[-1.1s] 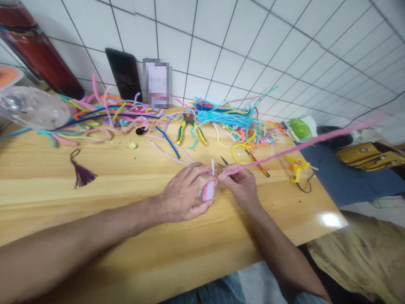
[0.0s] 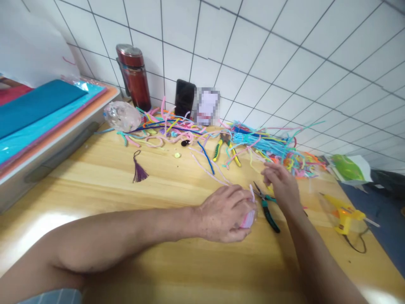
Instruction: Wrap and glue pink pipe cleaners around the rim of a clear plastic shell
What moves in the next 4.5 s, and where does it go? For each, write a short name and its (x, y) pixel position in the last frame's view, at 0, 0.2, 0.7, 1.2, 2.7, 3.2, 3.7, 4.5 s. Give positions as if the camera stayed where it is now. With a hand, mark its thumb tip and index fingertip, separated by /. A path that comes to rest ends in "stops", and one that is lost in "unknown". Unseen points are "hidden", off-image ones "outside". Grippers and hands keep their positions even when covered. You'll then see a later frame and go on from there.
clear plastic shell wrapped with pink pipe cleaners: (247, 218) (247, 217) (247, 216) (246, 219) (241, 212) (245, 215) stops
left hand: (247, 230)/(253, 209) (247, 228)/(252, 209) (249, 228)/(253, 206) (246, 230)/(254, 211) (238, 227)/(250, 210) (240, 229)/(253, 213) (239, 226)/(253, 209) (241, 229)/(253, 218)
right hand: (263, 169)/(262, 166) (274, 189)/(272, 187) (279, 192)/(278, 190) (270, 197)/(266, 196) (262, 211)/(259, 207) (262, 221)/(256, 208) (255, 233)/(252, 213) (265, 207)/(252, 198)

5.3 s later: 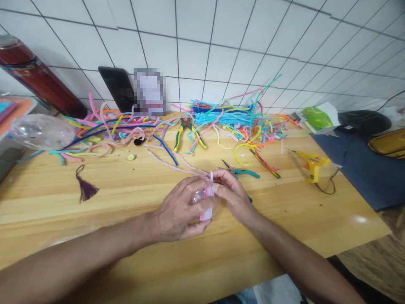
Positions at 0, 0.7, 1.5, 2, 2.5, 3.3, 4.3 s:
clear plastic shell wrapped with pink pipe cleaners: (206, 203) (206, 200) (204, 196) (204, 195) (204, 194) (204, 196) (197, 185)
left hand: (205, 215)/(214, 204) (207, 214)/(212, 185) (208, 209)/(214, 182) (208, 206)/(215, 185) (204, 204)/(214, 185) (202, 214)/(216, 179) (203, 184)/(202, 165)
right hand: (211, 186)/(209, 180) (213, 190)/(211, 176) (210, 194)/(208, 176) (208, 197)/(205, 176) (207, 196)/(205, 176) (209, 190)/(206, 173) (209, 194)/(207, 178)

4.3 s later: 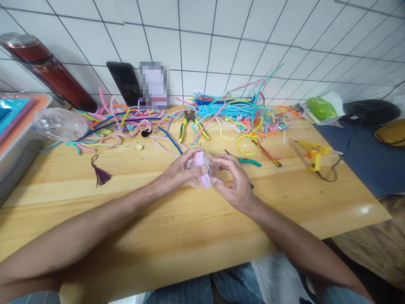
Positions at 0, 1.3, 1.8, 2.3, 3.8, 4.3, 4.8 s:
left hand: (208, 168)/(206, 153) (207, 167)/(203, 153) (208, 169)/(203, 154) (206, 167)/(202, 154) (201, 168)/(201, 151) (204, 178)/(206, 156) (207, 186)/(210, 160)
right hand: (213, 178)/(211, 163) (214, 180)/(212, 163) (215, 181)/(213, 165) (212, 184)/(204, 182) (209, 186)/(202, 181) (210, 188)/(207, 186) (211, 171)/(211, 166)

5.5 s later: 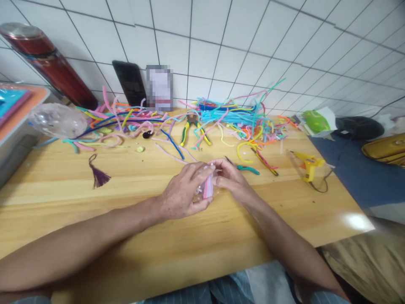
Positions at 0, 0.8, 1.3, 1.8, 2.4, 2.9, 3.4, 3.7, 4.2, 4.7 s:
clear plastic shell wrapped with pink pipe cleaners: (207, 185) (207, 181) (205, 177) (199, 172) (200, 173) (199, 172) (198, 173) (199, 173) (196, 169) (196, 169)
left hand: (208, 196)/(216, 166) (207, 192)/(214, 171) (205, 180)/(213, 164) (199, 163)/(199, 153) (200, 170)/(200, 155) (200, 164)/(199, 155) (200, 163)/(198, 155) (200, 165)/(199, 156) (195, 156)/(194, 153) (195, 158)/(193, 153)
right hand: (211, 180)/(208, 167) (212, 178)/(213, 173) (212, 171)/(214, 162) (206, 185)/(206, 167) (206, 186)/(208, 171) (204, 185)/(206, 168) (202, 187)/(206, 167) (201, 186)/(206, 168) (202, 191)/(198, 183) (203, 189)/(199, 183)

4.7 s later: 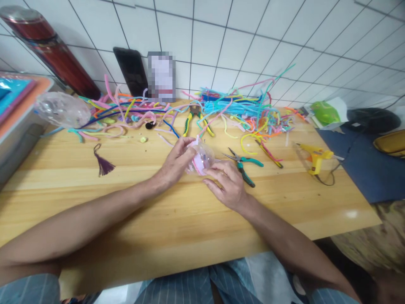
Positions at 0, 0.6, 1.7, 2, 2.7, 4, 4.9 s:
clear plastic shell wrapped with pink pipe cleaners: (199, 159) (200, 156) (202, 161) (202, 160) (207, 171) (209, 177) (210, 178)
left hand: (198, 147)/(196, 143) (194, 141)/(196, 142) (200, 154)/(198, 144) (202, 157)/(200, 145) (209, 180)/(216, 162) (212, 191)/(220, 165) (212, 188)/(222, 162)
right hand: (206, 178)/(202, 172) (214, 170)/(219, 153) (202, 176)/(208, 150) (202, 177)/(207, 152) (217, 168)/(216, 161) (217, 166)/(219, 168) (216, 165)/(218, 165)

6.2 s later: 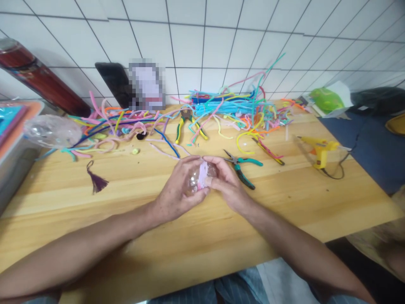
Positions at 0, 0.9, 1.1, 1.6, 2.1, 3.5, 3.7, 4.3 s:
left hand: (204, 187)/(206, 163) (207, 194)/(212, 163) (207, 195)/(212, 169) (207, 192)/(209, 169) (208, 195)/(211, 173) (208, 194)/(211, 172) (208, 193)/(210, 172) (208, 191)/(210, 168)
right hand: (204, 180)/(204, 160) (205, 181)/(205, 158) (205, 182)/(204, 157) (205, 182)/(205, 157) (207, 177)/(210, 166) (206, 176)/(207, 165) (210, 179)/(210, 171) (211, 182)/(211, 185)

